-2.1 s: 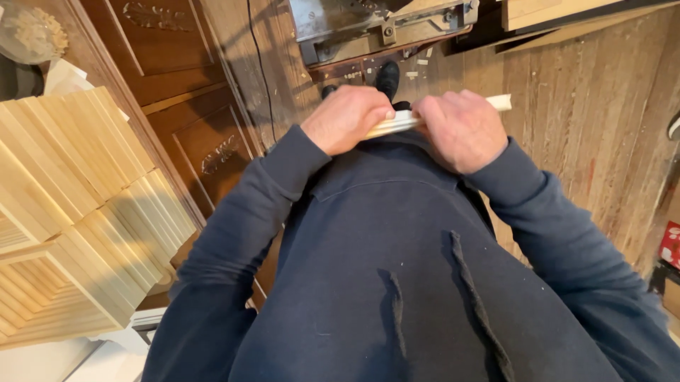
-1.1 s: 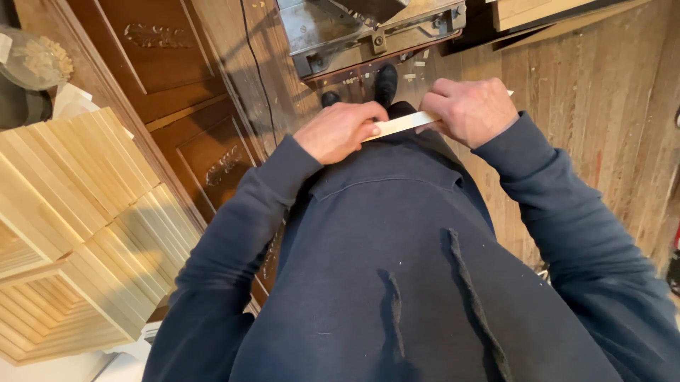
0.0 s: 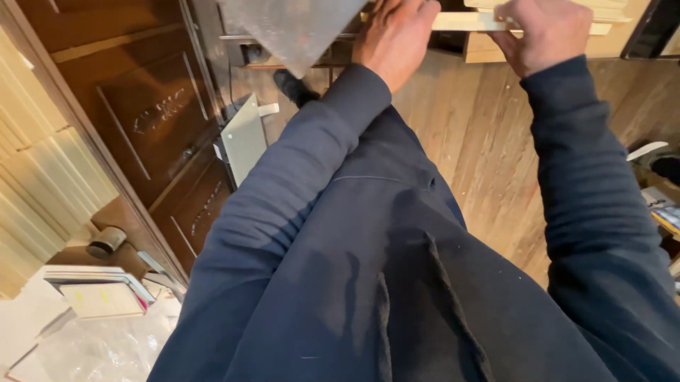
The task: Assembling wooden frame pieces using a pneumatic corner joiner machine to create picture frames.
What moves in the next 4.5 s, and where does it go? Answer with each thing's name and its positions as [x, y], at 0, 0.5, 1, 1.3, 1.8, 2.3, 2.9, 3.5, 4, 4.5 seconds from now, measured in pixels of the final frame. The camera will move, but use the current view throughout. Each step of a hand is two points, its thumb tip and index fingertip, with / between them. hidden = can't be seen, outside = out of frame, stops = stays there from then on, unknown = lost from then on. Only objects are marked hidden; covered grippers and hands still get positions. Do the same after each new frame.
pale wooden moulding strip: [467, 21] [466, 24] [464, 30] [458, 29] [461, 29] [461, 29] [485, 30] [488, 27] [491, 33] [496, 39]
left hand: [422, 21]/[425, 13] [409, 36]/[416, 26] [425, 32]/[412, 33] [422, 34]/[420, 29] [437, 36]/[431, 27] [433, 37]/[426, 31] [432, 43]/[426, 41] [434, 43]/[434, 37] stops
right hand: [501, 33]/[511, 24] [491, 28]/[509, 25] [507, 32]/[512, 32] [488, 36]/[498, 32] [481, 35]/[486, 29] [483, 37]/[488, 29] [558, 39]/[574, 22] [565, 30]/[574, 23] [587, 35]/[588, 31] unknown

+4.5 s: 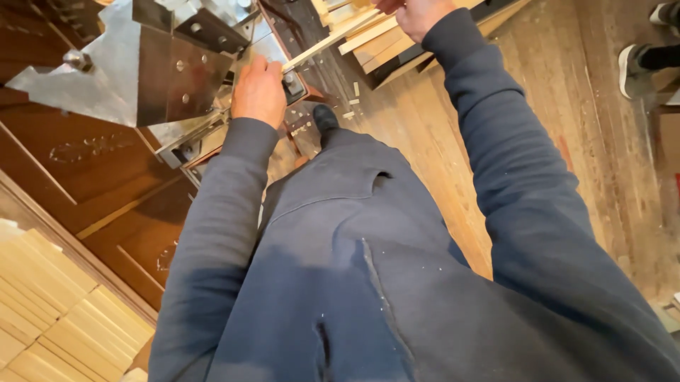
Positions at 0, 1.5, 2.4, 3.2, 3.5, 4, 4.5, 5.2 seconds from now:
pale wooden moulding strip: [317, 49] [306, 58] [308, 61] [315, 60] [327, 64] [316, 62] [309, 59] [301, 59]
left hand: [275, 79]/[276, 76] [289, 74]/[284, 70] [296, 93]/[289, 93] [303, 90]/[291, 74] [313, 80]/[304, 70] [298, 76]/[296, 71] [294, 81]/[285, 69] [286, 74]/[276, 69]

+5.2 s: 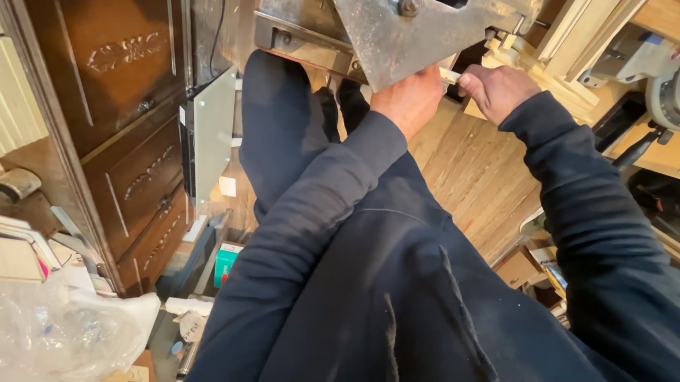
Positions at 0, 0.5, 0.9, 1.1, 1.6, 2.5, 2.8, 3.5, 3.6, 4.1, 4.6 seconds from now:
pale wooden moulding strip: [448, 75] [448, 79] [449, 81] [450, 80] [447, 78] [443, 73] [442, 73] [445, 67] [446, 69] [527, 133] [572, 119]
left hand: [426, 75]/[423, 60] [423, 79]/[418, 58] [424, 80]/[417, 64] [424, 79]/[417, 65] [437, 77]/[420, 60] [434, 74]/[421, 61] [423, 73]/[419, 62] [434, 67]/[417, 51] [435, 67]/[417, 50] [438, 70]/[420, 63] [451, 79]/[450, 77]
right hand: [462, 79]/[467, 89] [462, 80]/[463, 92] [461, 79]/[465, 91] [462, 79]/[466, 90] [456, 75]/[459, 87] [456, 72]/[459, 82] [456, 70]/[460, 83] [455, 67]/[458, 79] [464, 69]/[466, 83] [525, 131]/[496, 162] [547, 126]/[514, 151]

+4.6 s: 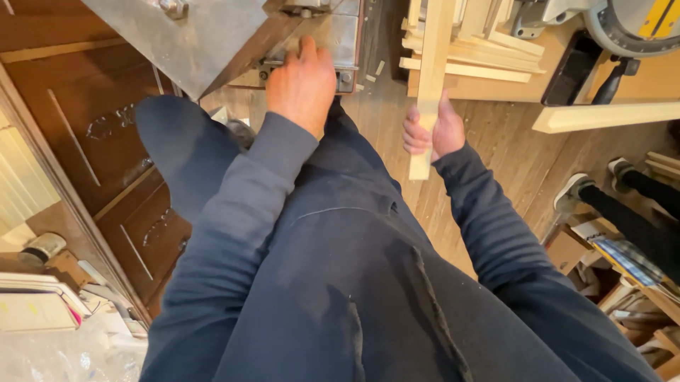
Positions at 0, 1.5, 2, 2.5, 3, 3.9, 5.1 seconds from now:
pale wooden moulding strip: [431, 76] [398, 165] [469, 80] [553, 28] outside stops
short mitred wooden strip: hidden hidden [372, 95] [387, 84] [413, 30] [394, 32] outside
long wooden moulding strip: [611, 117] [611, 117] [611, 117] [611, 117] [611, 117] hidden outside
right hand: [447, 88]/[418, 122] [412, 103]/[383, 126] [451, 66]/[453, 58] [500, 27]/[499, 29] [521, 14]/[501, 19] [673, 38]/outside [616, 25]/[628, 5]

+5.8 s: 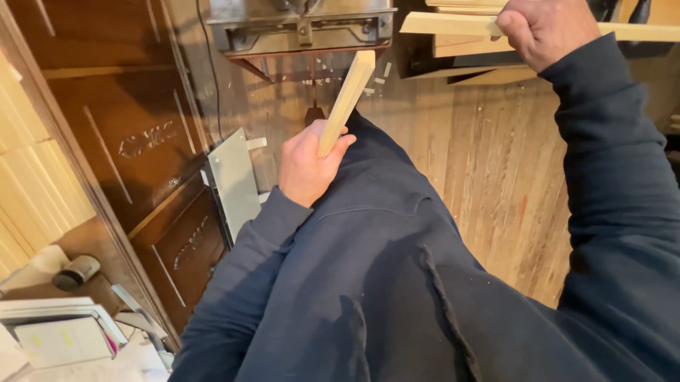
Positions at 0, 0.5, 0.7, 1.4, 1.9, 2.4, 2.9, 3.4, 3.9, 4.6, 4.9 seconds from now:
short mitred wooden strip: [345, 104] [319, 80] [317, 79] [15, 41] outside outside [12, 3] outside outside outside outside
long wooden moulding strip: [563, 29] [513, 47] [465, 97] [336, 51] [312, 16] [267, 7] [272, 11] [277, 5] [287, 4] outside outside
left hand: [353, 138]/[339, 129] [320, 126]/[305, 102] [304, 129]/[298, 117] [68, 73]/[50, 52] [107, 33]/[97, 25] [99, 22]/[86, 14] [16, 1]/[27, 3] outside outside outside outside
right hand: [503, 13]/[517, 34] [420, 53]/[437, 56] [342, 116]/[366, 111] [352, 49]/[354, 45] [368, 4]/[354, 2] [264, 19]/outside [278, 18]/outside [281, 13]/outside [295, 12]/outside [298, 11]/outside [297, 10]/outside

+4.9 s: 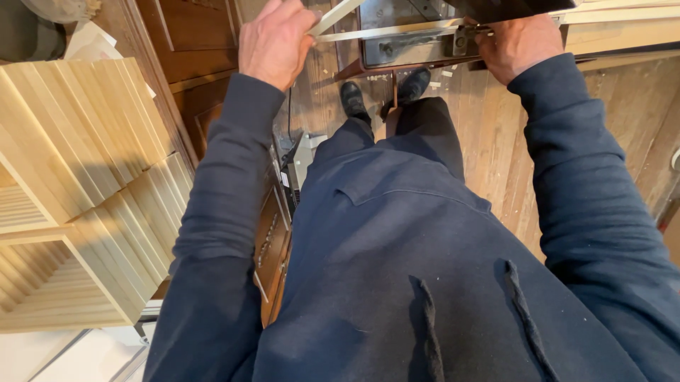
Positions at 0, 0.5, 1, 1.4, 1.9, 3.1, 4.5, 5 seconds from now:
short mitred wooden strip: [327, 20] [340, 35] [343, 32] hidden hidden hidden hidden hidden
long wooden moulding strip: [446, 24] [445, 22] [452, 24] [414, 27] [387, 31] [358, 36] [357, 31] [358, 28]
left hand: [312, 38]/[314, 19] [314, 39]/[328, 30] [319, 39]/[325, 35] [327, 35]/[327, 30] [235, 46]/[229, 44] [240, 51]/[231, 51] [250, 44]/[247, 50] [248, 43]/[245, 50]
right hand: [482, 38]/[485, 19] [479, 36]/[486, 20] [415, 60]/[411, 28] [388, 33]/[388, 29] [388, 36]/[395, 35] [373, 40]/[381, 41] [376, 37]/[378, 34] [376, 33]/[379, 29]

